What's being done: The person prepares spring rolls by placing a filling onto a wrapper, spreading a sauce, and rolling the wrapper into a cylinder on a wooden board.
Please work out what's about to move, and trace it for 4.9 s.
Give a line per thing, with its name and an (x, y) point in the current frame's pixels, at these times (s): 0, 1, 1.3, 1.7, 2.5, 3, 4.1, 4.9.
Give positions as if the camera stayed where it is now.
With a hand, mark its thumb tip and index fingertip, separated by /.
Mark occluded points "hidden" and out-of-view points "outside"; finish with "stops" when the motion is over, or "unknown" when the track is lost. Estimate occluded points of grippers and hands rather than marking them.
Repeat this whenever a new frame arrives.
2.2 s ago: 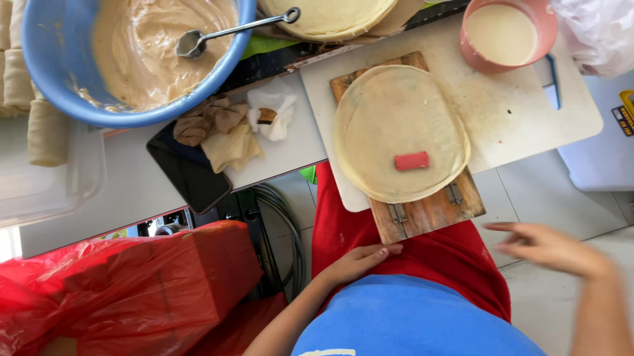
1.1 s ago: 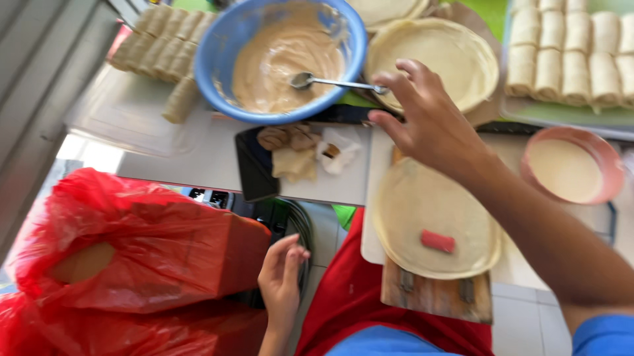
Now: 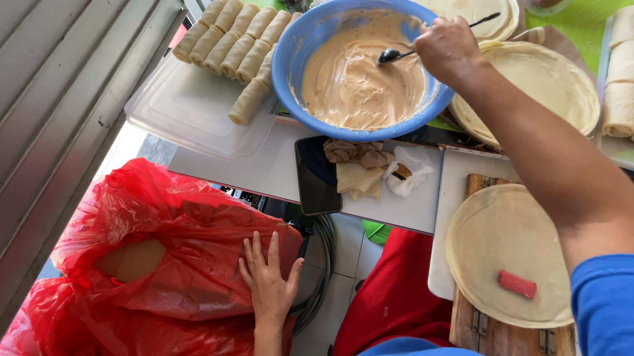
dark metal spoon with ring-ended handle: (436, 39) (415, 90) (436, 87) (595, 232) (613, 322) (602, 310) outside (596, 330)
left hand: (301, 261)/(275, 233) (303, 259)/(282, 237) (302, 258)/(283, 237) (338, 264)/(334, 253) (437, 323)/(439, 317) stops
right hand: (433, 44)/(430, 58) (429, 95)/(416, 93) (454, 99)/(440, 91) (623, 255)/(609, 229) (614, 325)/(592, 312) (595, 311)/(580, 302) outside/(619, 311) (602, 337)/(579, 319)

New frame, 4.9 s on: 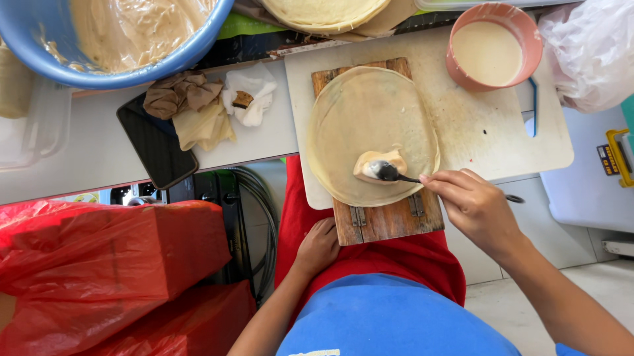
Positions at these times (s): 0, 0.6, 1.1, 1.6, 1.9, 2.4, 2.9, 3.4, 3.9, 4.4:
dark metal spoon with ring-ended handle: (439, 184) (466, 183) (472, 173) (420, 183) (433, 130) (209, 23) (198, 21) stops
thin round spring roll wrapper: (372, 135) (372, 135) (372, 135) (372, 135) (372, 135) (372, 135) (372, 135) (388, 137) (363, 136) (362, 133)
left hand: (342, 234)/(344, 227) (342, 236)/(342, 231) (340, 233)/(341, 228) (340, 234)/(340, 229) (341, 234)/(342, 230) (356, 253)/(359, 236) (338, 232)/(331, 250) (363, 240)/(391, 234) (337, 230)/(311, 201) (359, 192)/(361, 190)
right hand: (445, 188)/(423, 181) (473, 192)/(460, 183) (480, 175)/(460, 169) (421, 189)/(404, 186) (436, 146)/(429, 129) (196, 27)/outside (436, 225)/(425, 225) (422, 223)/(420, 214) (390, 238)/(403, 220) (405, 204)/(413, 188)

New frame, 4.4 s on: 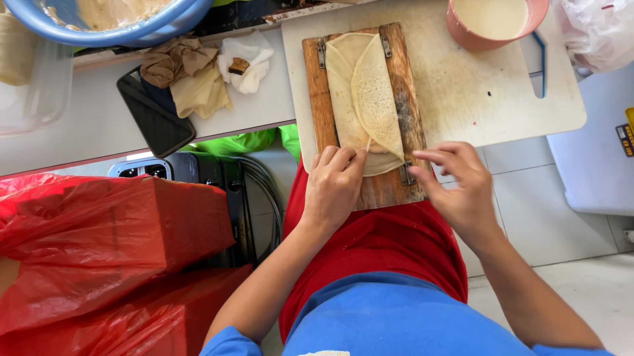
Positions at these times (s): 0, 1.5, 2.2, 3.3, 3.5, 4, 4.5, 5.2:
left hand: (360, 159)/(362, 157) (357, 78)/(353, 81) (357, 182)/(354, 160) (357, 135)/(350, 135) (357, 137)/(348, 135) (352, 107)/(346, 106) (348, 95)/(340, 90) (351, 136)/(346, 118)
right hand: (407, 170)/(415, 151) (393, 151)/(394, 150) (401, 172)/(398, 149) (389, 136)/(391, 139) (389, 131)/(393, 137) (389, 110)/(393, 112) (366, 130)/(366, 105) (381, 125)/(368, 106)

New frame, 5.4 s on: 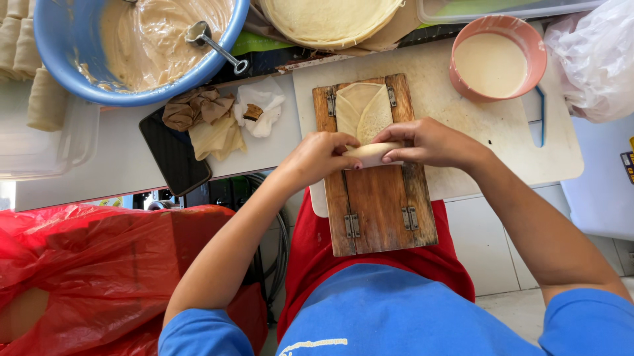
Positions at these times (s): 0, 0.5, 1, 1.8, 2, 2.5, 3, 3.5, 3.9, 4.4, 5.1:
thin round spring roll wrapper: (369, 140) (368, 140) (370, 143) (367, 142) (365, 140) (366, 137) (367, 134) (365, 125) (363, 122) (362, 114) (363, 116)
left hand: (359, 166)/(357, 146) (356, 155)/(357, 151) (362, 175)/(360, 157) (356, 151)/(354, 152) (357, 150)/(352, 151) (358, 163)/(352, 138) (360, 167)/(355, 128) (354, 143)/(353, 130) (352, 148)/(347, 111) (352, 132)/(352, 109) (341, 106)/(345, 101)
right hand: (384, 165)/(377, 147) (383, 159)/(373, 133) (388, 171)/(377, 146) (377, 161)/(369, 139) (366, 177)/(357, 142) (365, 169)/(352, 134) (381, 155)/(375, 128) (379, 153)/(370, 123) (371, 148)/(365, 115) (368, 141)/(363, 108) (372, 137)/(362, 108)

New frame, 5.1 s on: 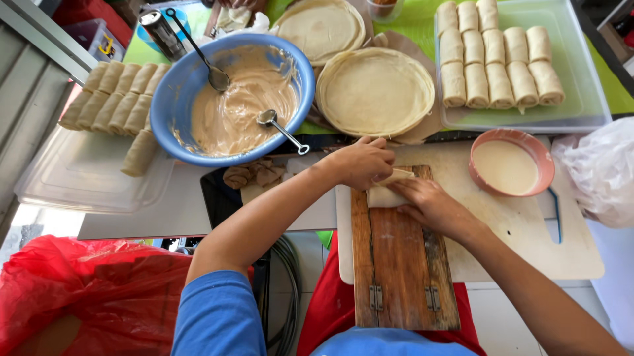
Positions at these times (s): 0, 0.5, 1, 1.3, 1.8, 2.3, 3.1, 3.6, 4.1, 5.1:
thin round spring roll wrapper: (388, 192) (384, 193) (385, 191) (384, 189) (388, 188) (389, 185) (399, 252) (399, 251) (398, 249) (398, 256)
left hand: (370, 182)/(374, 178) (375, 181)/(383, 171) (368, 169)/(368, 164) (381, 198)/(379, 182) (375, 200)/(376, 180) (377, 199)/(377, 180) (384, 268)/(382, 242) (383, 271)/(382, 242) (384, 268)/(381, 239) (386, 275)/(374, 245)
right hand: (396, 210)/(388, 185) (394, 211)/(385, 188) (394, 212)/(388, 186) (392, 207)/(385, 184) (395, 203)/(391, 177) (399, 200)/(392, 178) (381, 230)/(383, 225) (373, 223)/(376, 221) (393, 227)/(395, 214) (538, 177)/(512, 146)

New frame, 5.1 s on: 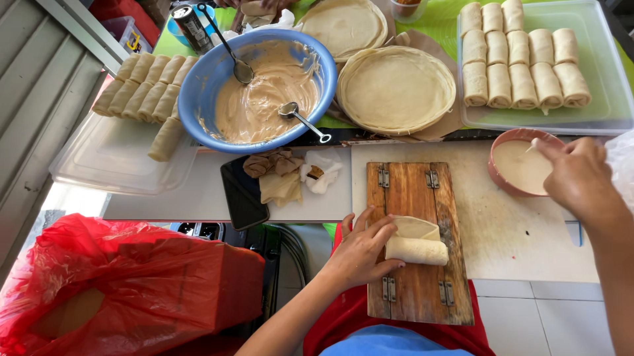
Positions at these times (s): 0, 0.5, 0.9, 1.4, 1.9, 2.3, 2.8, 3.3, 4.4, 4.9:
left hand: (402, 264)/(391, 236) (401, 260)/(392, 209) (402, 266)/(385, 199) (402, 267)/(375, 196) (402, 266)/(378, 195) (402, 267)/(385, 199) (402, 268)/(385, 200) (401, 263)/(380, 199) stops
right hand: (563, 175)/(535, 144) (455, 219)/(417, 208) (431, 217)/(409, 218) (427, 221)/(393, 217) (423, 217)/(393, 215) (456, 226)/(417, 220) (486, 223)/(438, 215) (528, 166)/(529, 162) (481, 240)/(440, 224) (467, 219)/(425, 217)

